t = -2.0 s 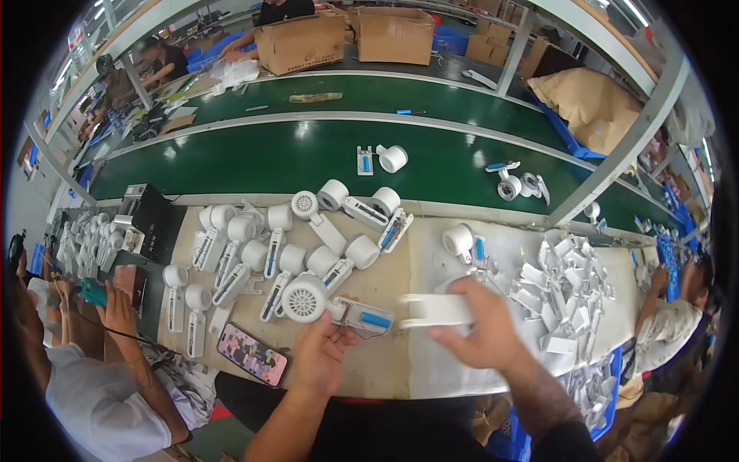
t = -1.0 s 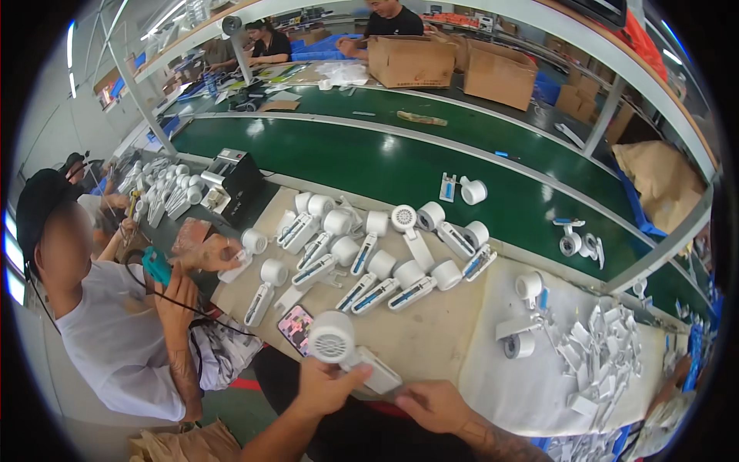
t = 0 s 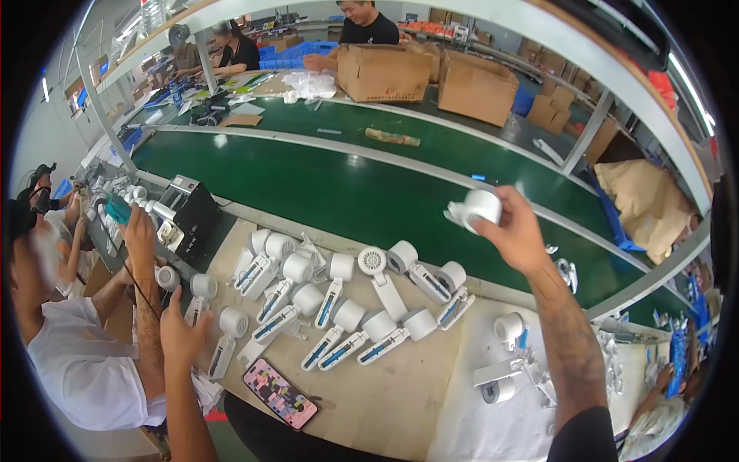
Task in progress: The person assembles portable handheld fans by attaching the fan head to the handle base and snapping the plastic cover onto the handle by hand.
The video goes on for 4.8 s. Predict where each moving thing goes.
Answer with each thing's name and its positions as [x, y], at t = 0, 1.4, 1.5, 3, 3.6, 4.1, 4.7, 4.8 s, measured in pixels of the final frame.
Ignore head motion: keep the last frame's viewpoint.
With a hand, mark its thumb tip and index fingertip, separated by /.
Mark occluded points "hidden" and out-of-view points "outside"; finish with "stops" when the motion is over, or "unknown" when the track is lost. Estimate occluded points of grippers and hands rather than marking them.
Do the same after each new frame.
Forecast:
white handheld fan: [478, 210] [416, 390] [415, 392] [360, 371] [355, 376] [361, 390] [369, 395] [368, 396]
white plastic handle cover: hidden hidden hidden hidden [421, 409] [415, 452] [413, 436] [414, 434]
left hand: [202, 316]/[183, 295] [402, 413]/[413, 395] [402, 414]/[412, 396] [370, 382]/[384, 370] [367, 390]/[386, 374] [376, 401]/[390, 377] [391, 405]/[389, 383] [391, 404]/[389, 383]
right hand: [475, 224]/[485, 202] [429, 418]/[430, 364] [427, 420]/[427, 368] [573, 349]/[569, 344] [444, 421]/[444, 402] [422, 431]/[414, 410] [423, 419]/[417, 407] [421, 417]/[416, 406]

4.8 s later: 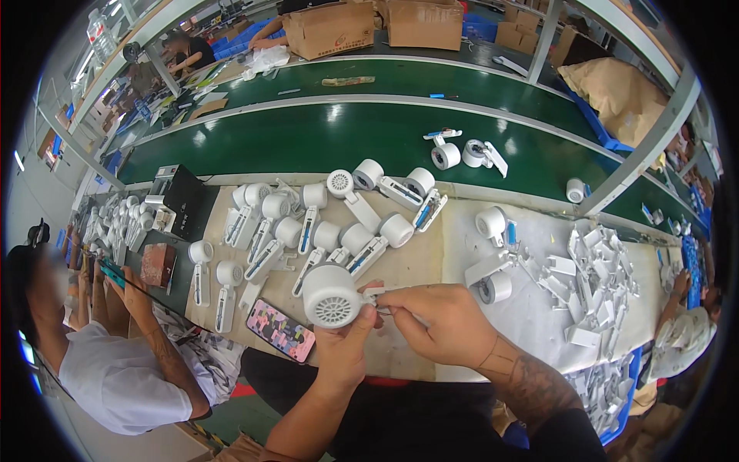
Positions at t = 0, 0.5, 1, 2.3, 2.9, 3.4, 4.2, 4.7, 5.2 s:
white handheld fan: [342, 299] [338, 288] [331, 290] [183, 224] [206, 241] stops
white plastic handle cover: [393, 331] [396, 304] [391, 305] hidden hidden hidden hidden hidden hidden
white handheld fan: [445, 152] [445, 152] [445, 152] [405, 141] [414, 221] [396, 310] [388, 273] [378, 273] [392, 293]
left hand: [369, 307]/[365, 287] [344, 291]/[366, 273] [371, 308]/[363, 279] [195, 248]/[184, 246] [242, 240]/[249, 229] [364, 318]/[359, 286] [358, 310]/[378, 299] [377, 314]/[389, 306] [392, 321]/[399, 315]
right hand: [396, 312]/[386, 298] [414, 294]/[419, 288] [403, 295]/[413, 294] [400, 154]/[419, 137] [432, 245]/[419, 193] [412, 331]/[413, 280] [396, 279]/[394, 206] [388, 288]/[375, 217] [396, 295]/[371, 250]

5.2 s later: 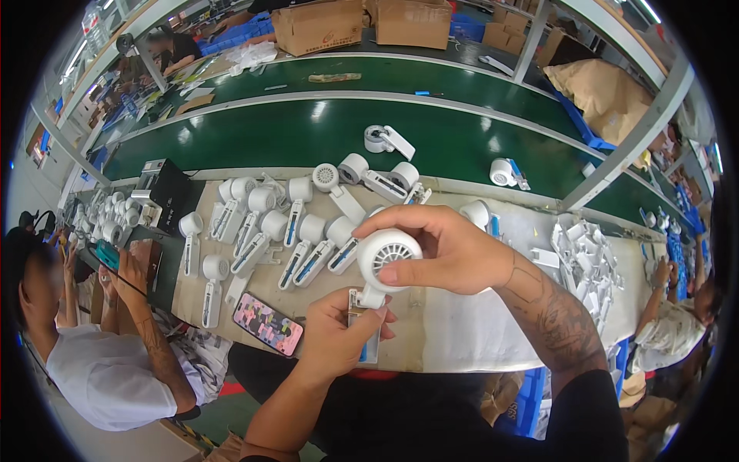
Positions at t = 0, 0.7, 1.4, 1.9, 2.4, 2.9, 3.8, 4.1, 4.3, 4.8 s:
white handheld fan: [382, 275] [367, 281] [320, 278] [319, 269] [308, 288] [283, 277] [262, 286] [250, 291] [251, 307] [247, 320]
white plastic handle cover: hidden hidden hidden [386, 291] [370, 304] [346, 305] [315, 289] [308, 317] [314, 330] [290, 317]
left hand: [381, 308]/[386, 302] [369, 301]/[382, 305] [320, 288]/[332, 275] [328, 274]/[343, 255] [342, 307]/[333, 272] [316, 308]/[315, 277] [299, 301]/[290, 271] [275, 308]/[272, 279] [286, 339]/[280, 294] [305, 346]/[282, 295]
right hand: [386, 279]/[360, 235] [377, 275]/[361, 245] [561, 240]/[569, 244] [402, 300]/[404, 296] [381, 308]/[384, 304] [351, 326]/[357, 306] [337, 307]/[311, 292] [330, 342]/[328, 285] [312, 357]/[318, 288] [305, 331]/[306, 313]

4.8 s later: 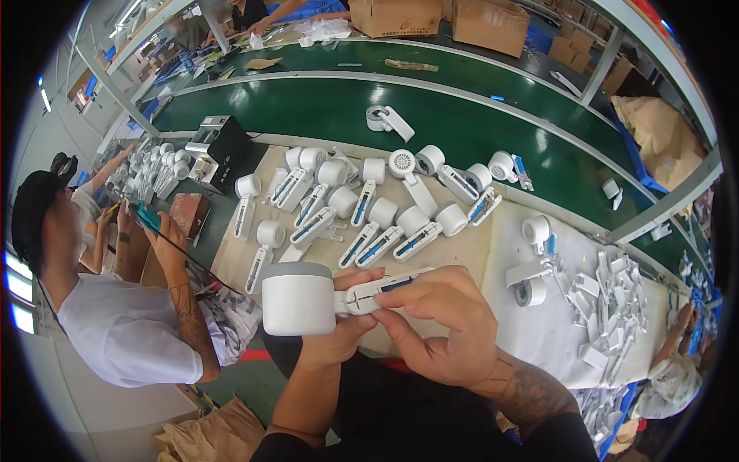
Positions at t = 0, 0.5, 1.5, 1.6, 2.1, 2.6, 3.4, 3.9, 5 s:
white handheld fan: [323, 298] [323, 295] [332, 299] [332, 298] [333, 299] [333, 302] [302, 254] [240, 202] [242, 203]
white plastic handle cover: [372, 301] [368, 300] [370, 306] [370, 306] [370, 307] [369, 308] [353, 292] [240, 236] [240, 229]
white fan with grey-rimmed head: [387, 120] [387, 120] [387, 120] [387, 120] [387, 120] [387, 120] [387, 120] [387, 120] [415, 84]
left hand: [375, 332]/[360, 276] [378, 319]/[362, 273] [387, 314]/[373, 281] [389, 314]/[376, 281] [386, 314]/[374, 281] [385, 317]/[373, 283] [314, 258]/[311, 250] [248, 223]/[232, 225] [210, 259]/[221, 245]
right hand: [388, 318]/[408, 301] [386, 311]/[411, 296] [388, 320]/[406, 294] [387, 321]/[407, 297] [388, 319]/[426, 291] [387, 318]/[424, 287] [386, 316]/[394, 313] [433, 161]/[436, 161] [469, 125]/[466, 105]

